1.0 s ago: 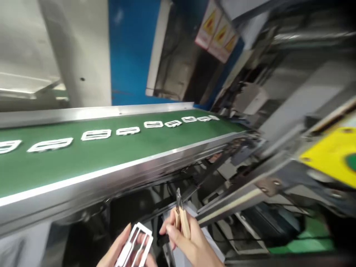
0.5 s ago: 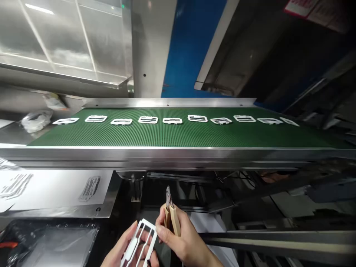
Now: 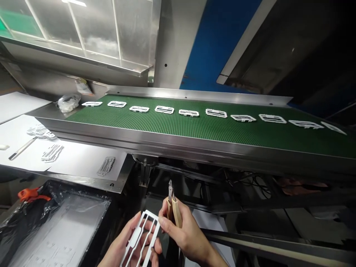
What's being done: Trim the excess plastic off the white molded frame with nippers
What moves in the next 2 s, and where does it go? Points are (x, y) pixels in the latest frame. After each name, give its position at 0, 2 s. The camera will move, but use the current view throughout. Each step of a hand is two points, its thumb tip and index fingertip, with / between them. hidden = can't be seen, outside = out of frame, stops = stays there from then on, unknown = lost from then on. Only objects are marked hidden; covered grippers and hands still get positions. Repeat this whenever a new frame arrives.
nippers with beige handles: (173, 204) (115, 228)
white molded plastic frame: (142, 241) (90, 218)
left hand: (146, 214)/(155, 230) (94, 194)/(98, 217)
right hand: (159, 216)/(165, 218) (126, 234)/(129, 227)

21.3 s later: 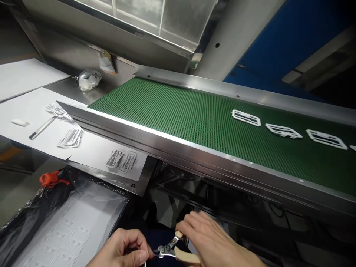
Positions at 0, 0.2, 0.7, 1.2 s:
nippers with beige handles: (172, 251) (167, 258) (166, 263) (166, 258)
white molded plastic frame: (145, 263) outside outside outside
left hand: (153, 250)/(149, 262) (154, 254)/(144, 266) stops
right hand: outside/(179, 241) outside/(176, 246) outside/(179, 254) outside/(182, 251)

